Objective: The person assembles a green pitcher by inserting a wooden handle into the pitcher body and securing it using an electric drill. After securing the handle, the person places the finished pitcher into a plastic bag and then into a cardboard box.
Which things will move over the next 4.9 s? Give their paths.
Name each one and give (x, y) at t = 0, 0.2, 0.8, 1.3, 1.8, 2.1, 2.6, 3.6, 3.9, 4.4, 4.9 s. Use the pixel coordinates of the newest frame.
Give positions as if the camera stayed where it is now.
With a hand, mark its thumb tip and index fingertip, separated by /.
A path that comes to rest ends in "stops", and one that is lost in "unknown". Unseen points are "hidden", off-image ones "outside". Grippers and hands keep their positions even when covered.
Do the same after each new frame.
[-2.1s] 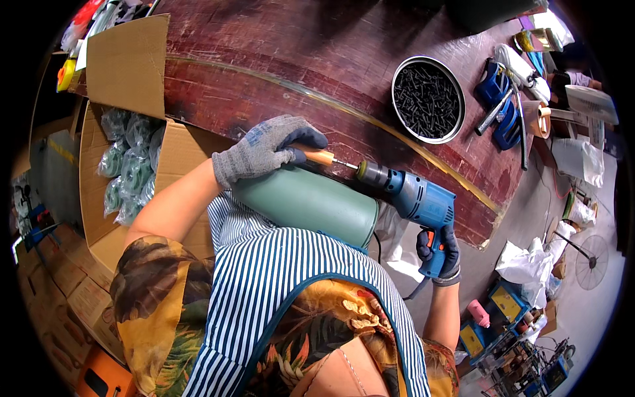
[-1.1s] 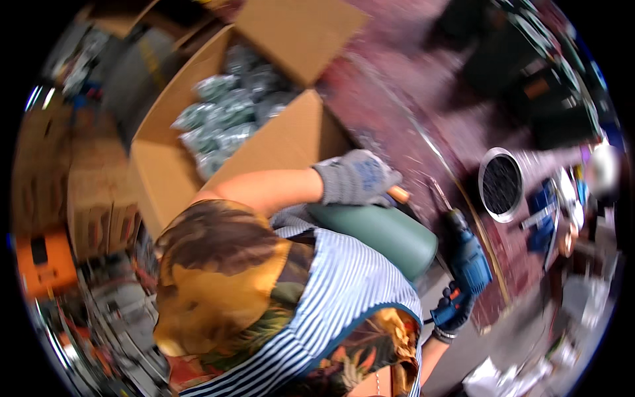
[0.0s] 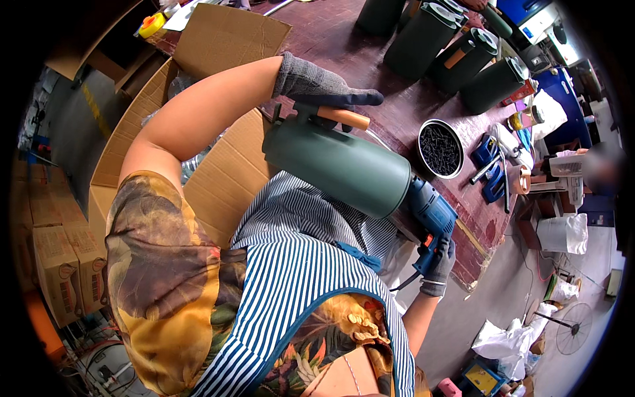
green pitcher with wooden handle: (337, 164) (332, 148) (317, 81) (337, 85) stops
clear plastic bag: hidden hidden hidden hidden hidden (436, 298) (421, 340) (387, 213) (327, 219) (318, 193) (326, 27)
left hand: (376, 109)/(352, 125) (358, 126)/(351, 117) (352, 111)/(374, 104) (361, 165)/(393, 157) (355, 195)/(379, 191) (382, 227)/(404, 226) (418, 298)/(433, 288) (384, 143)/(401, 144) (372, 146)/(396, 129) (340, 143)/(354, 133) (308, 82)/(311, 73)
right hand: (446, 237)/(440, 235) (445, 234)/(447, 229) (404, 278)/(405, 280) (435, 292)/(434, 287) (401, 283)/(400, 278) (445, 311)/(449, 309) (465, 360)/(478, 340) (474, 267)/(493, 251) (470, 234)/(443, 183) (447, 203)/(447, 180) (410, 114)/(407, 96)

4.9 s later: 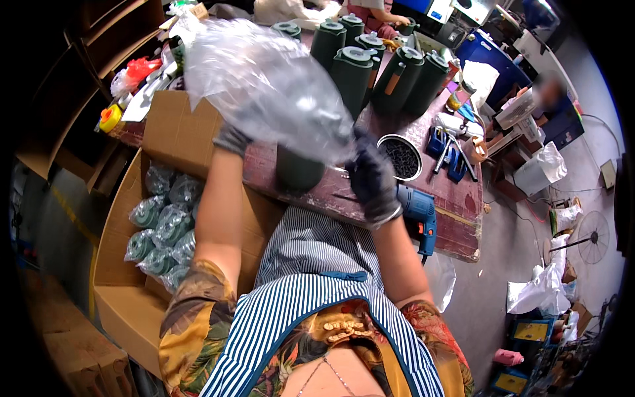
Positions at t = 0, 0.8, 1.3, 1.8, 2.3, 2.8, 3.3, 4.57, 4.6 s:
blue electric drill: (417, 206) (417, 206) (417, 206) (417, 206) (417, 206) (417, 206) (403, 208) (407, 220) (406, 220)
green pitcher with wooden handle: (301, 144) (293, 164) (305, 174) (258, 191) (164, 313) (171, 303) hidden (193, 305) (193, 305)
green pitcher with wooden handle: (349, 79) (349, 79) (349, 79) (349, 79) (349, 79) (349, 79) (343, 89) (329, 240) (329, 240)
clear plastic bag: (273, 91) (295, 153) (340, 169) (257, 190) (164, 313) (171, 303) hidden (193, 305) (193, 305)
left hand: (270, 144)/(270, 136) (266, 160)/(264, 146) (325, 185)/(365, 140) (195, 178)/(185, 143) (167, 307)/(162, 291) (175, 292)/(167, 283) (365, 65)/(363, 32) (302, 218)/(288, 189) (303, 217)/(288, 190)
right hand: (365, 142)/(357, 128) (313, 188)/(345, 168) (309, 196)/(337, 172) (314, 198)/(320, 172) (309, 199)/(301, 184) (355, 228)/(359, 204) (409, 233)/(435, 223) (414, 255)/(427, 239) (416, 254)/(423, 240)

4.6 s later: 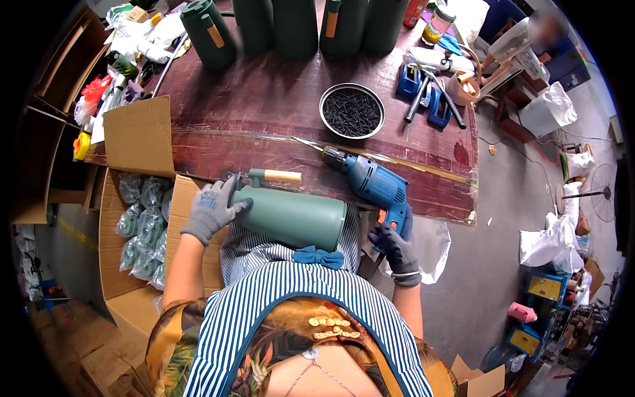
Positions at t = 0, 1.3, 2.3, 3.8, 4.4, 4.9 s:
blue electric drill: (377, 183) (379, 183) (376, 191) (391, 190) (385, 185) (379, 180)
small black screw: hidden (344, 102) (296, 141) hidden hidden hidden
left hand: (248, 201)/(233, 173) (339, 105)/(346, 96) (287, 134)/(292, 133) (282, 184)/(289, 167) (279, 187)/(284, 176) (279, 178)/(286, 165)
right hand: (387, 226)/(401, 206) (398, 213)/(393, 210) (398, 226)/(391, 221) (431, 202)/(410, 216) (412, 212)/(395, 216) (416, 199)/(400, 211)

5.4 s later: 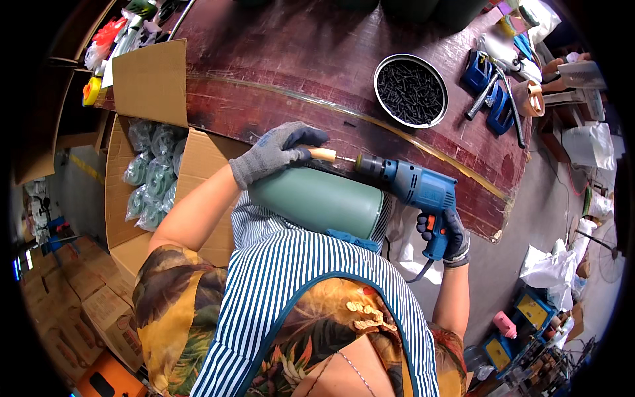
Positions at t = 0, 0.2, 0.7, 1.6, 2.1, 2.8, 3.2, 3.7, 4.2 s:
blue electric drill: (424, 188) (449, 207) (457, 179) stops
green pitcher with wooden handle: (317, 200) (320, 200) (251, 135) (250, 104) stops
clear plastic bag: hidden hidden hidden (438, 246) (431, 286) (387, 208) (331, 273) (181, 207) (249, 59)
left hand: (308, 158)/(321, 137) (314, 168)/(324, 138) (260, 120)/(274, 102) (347, 199)/(377, 189) (422, 253)/(457, 238) (401, 188)/(411, 160) (368, 272)/(415, 221) (192, 182)/(207, 151) (210, 86)/(216, 66)
right hand: (449, 208)/(431, 201) (468, 235)/(446, 224) (462, 197)/(468, 201) (465, 260)/(468, 257) (520, 289)/(535, 284) (476, 320)/(536, 297) (400, 284)/(424, 259) (288, 254)/(274, 175) (330, 113)/(330, 71)

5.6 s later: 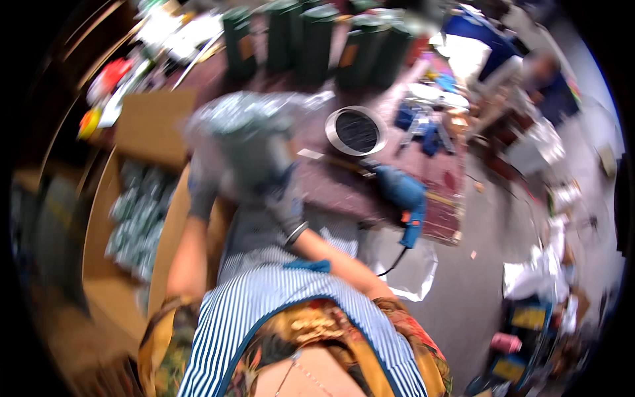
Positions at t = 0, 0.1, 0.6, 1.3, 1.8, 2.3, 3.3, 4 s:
blue electric drill: (401, 189) (401, 189) (401, 189) (401, 189) (401, 189) (401, 189) (401, 189) (398, 208)
green pitcher with wooden handle: (253, 147) (269, 142) (201, 170) (149, 289) (132, 261) hidden hidden hidden
green pitcher with wooden handle: (238, 45) (238, 45) (238, 45) (238, 45) (238, 45) (244, 43) (303, 229) (302, 221)
clear plastic bag: (250, 129) (267, 129) (204, 162) (150, 289) (132, 261) hidden hidden hidden
small black screw: (319, 161) (319, 161) (319, 161) (319, 161) (319, 161) (319, 161) (319, 161) (311, 149)
left hand: (210, 167)/(203, 154) (210, 121)/(188, 102) (190, 140)/(185, 110) (151, 278)/(145, 271) (132, 265)/(124, 259) (242, 40)/(261, 33) (294, 188)/(303, 171) (307, 145)/(312, 145)
right hand: (262, 195)/(295, 164) (275, 186)/(311, 158) (277, 180)/(300, 146) (257, 219)/(259, 197) (271, 222)/(272, 200) (326, 206)/(328, 191) (402, 231)/(431, 215) (408, 245)/(395, 243)

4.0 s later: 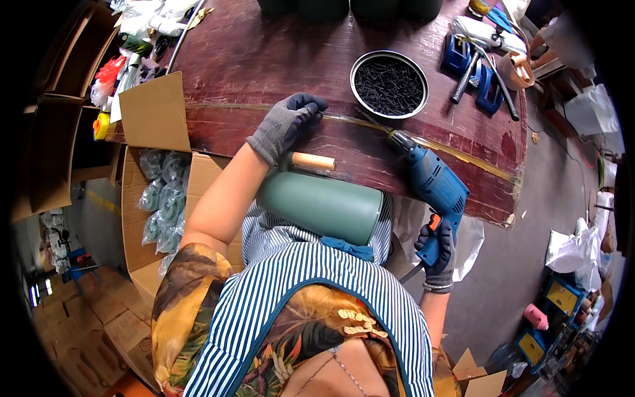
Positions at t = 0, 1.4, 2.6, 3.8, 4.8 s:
blue electric drill: (438, 182) (426, 178) (429, 182) (460, 158) (460, 158)
green pitcher with wooden handle: (319, 205) (319, 205) (322, 208) (240, 122) (251, 93)
small black screw: (321, 113) (340, 112) hidden hidden hidden
left hand: (314, 111)/(322, 108) (336, 107)/(338, 92) (310, 169)/(319, 153) (270, 116)/(283, 103) (458, 284)/(510, 268)
right hand: (448, 225)/(434, 220) (454, 211)/(427, 208) (469, 200)/(444, 212) (482, 190)/(498, 185) (506, 299)/(514, 294)

